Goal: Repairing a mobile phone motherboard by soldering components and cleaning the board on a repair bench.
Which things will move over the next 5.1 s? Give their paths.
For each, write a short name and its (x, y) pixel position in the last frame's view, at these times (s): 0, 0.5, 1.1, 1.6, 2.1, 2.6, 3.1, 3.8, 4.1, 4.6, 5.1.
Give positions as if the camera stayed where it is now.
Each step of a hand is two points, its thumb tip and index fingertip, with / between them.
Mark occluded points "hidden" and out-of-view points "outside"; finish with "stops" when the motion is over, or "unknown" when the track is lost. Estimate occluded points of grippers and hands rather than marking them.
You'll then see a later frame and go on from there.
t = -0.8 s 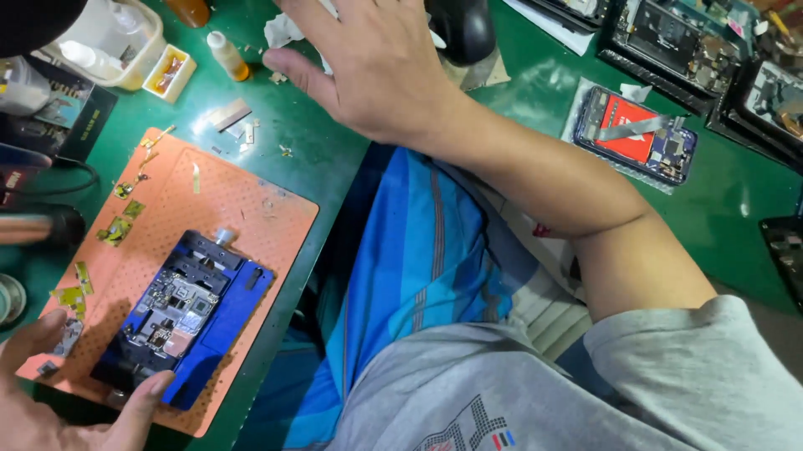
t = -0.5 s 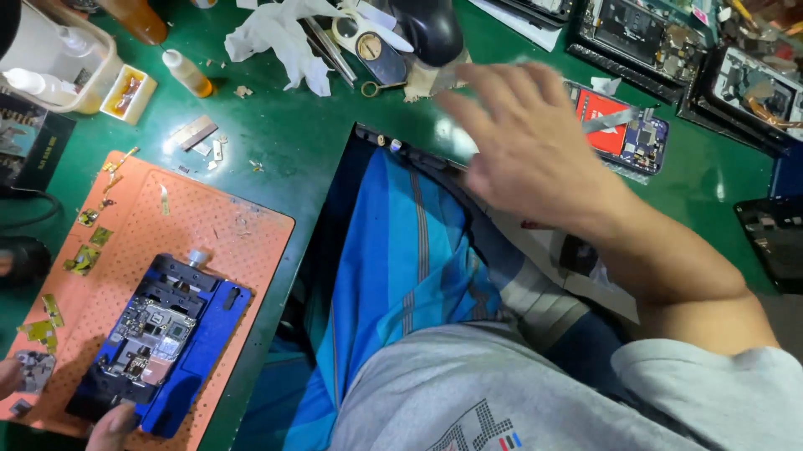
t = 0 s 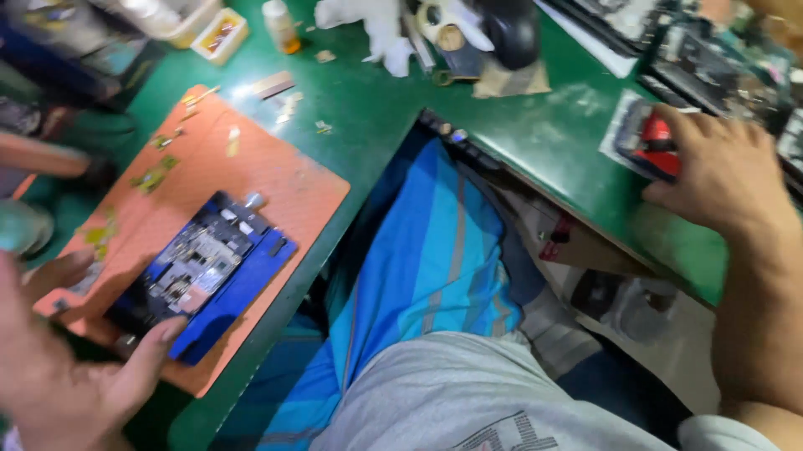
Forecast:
crumpled white tissue: (373, 23) (373, 23) outside outside (379, 3) (358, 59) stops
left hand: (169, 321)/(58, 259) (77, 314)/outside outside/(5, 301) outside outside outside (202, 357)/(53, 259) (194, 325)/(67, 249) (195, 335)/(66, 253) (192, 320)/(61, 256) (205, 335)/(54, 264)
right hand: (648, 193)/(653, 108) (556, 115)/(557, 64) outside outside outside (350, 42)/(348, 29) (313, 84)/(306, 68) (281, 248)/(262, 244) (278, 259)/(260, 253) (267, 263)/(260, 255) (275, 264)/(268, 254)

